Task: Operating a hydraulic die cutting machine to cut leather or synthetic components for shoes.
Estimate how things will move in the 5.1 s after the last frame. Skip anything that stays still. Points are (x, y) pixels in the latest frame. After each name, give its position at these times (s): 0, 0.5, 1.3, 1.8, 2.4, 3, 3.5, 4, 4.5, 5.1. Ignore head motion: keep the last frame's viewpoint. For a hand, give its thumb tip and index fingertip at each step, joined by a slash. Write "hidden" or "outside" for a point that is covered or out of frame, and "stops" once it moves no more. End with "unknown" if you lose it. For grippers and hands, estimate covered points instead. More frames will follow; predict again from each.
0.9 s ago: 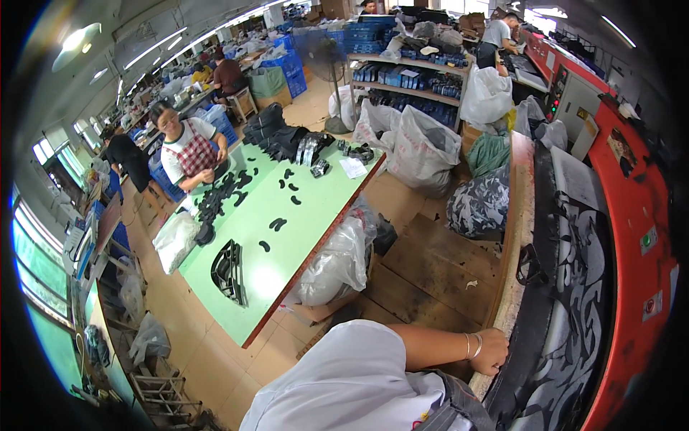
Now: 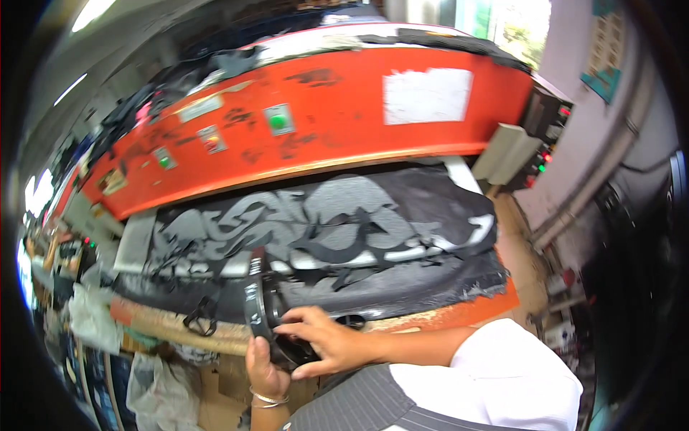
curved metal cutting die: (265, 312) (288, 265) (320, 282) (335, 328) hidden hidden hidden hidden hidden hidden
bunch of black cut leather pieces: hidden hidden (283, 337) outside outside outside stops
left hand: (259, 338)/(272, 323) (299, 319)/(300, 304) (248, 360)/(274, 368) (330, 400)/(354, 381) outside outside outside outside outside outside
right hand: (299, 371)/(279, 327) (310, 336)/(286, 307) (363, 311)/(349, 320) (398, 327)/(388, 319) (284, 321)/(301, 303) (306, 285)/(297, 270) (259, 311)/(255, 298) outside outside outside

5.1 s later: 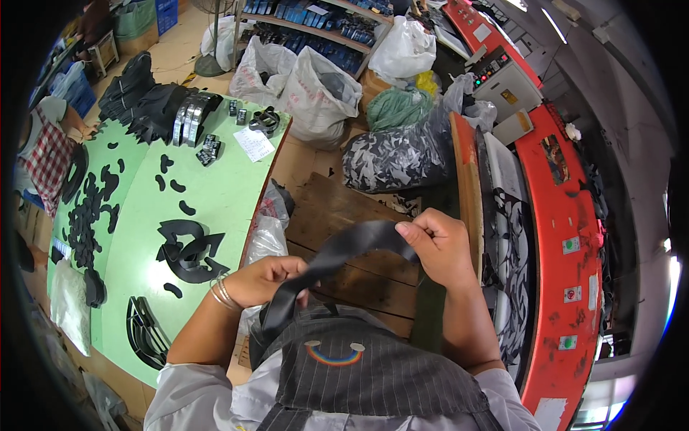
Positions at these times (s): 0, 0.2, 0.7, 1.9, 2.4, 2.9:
curved black leather strip: (340, 248) (374, 235) (394, 261) (296, 234) hidden hidden
left hand: (305, 282)/(314, 286) (269, 251)/(324, 283) (360, 271)/(377, 232) (273, 251)/(282, 257) (136, 121)/(144, 126) (202, 264)/(192, 249)
right hand: (396, 231)/(412, 241) (407, 230)/(420, 239) (449, 234)/(439, 254) (431, 256)/(441, 266) (424, 294)/(427, 289) (433, 323)/(437, 316)

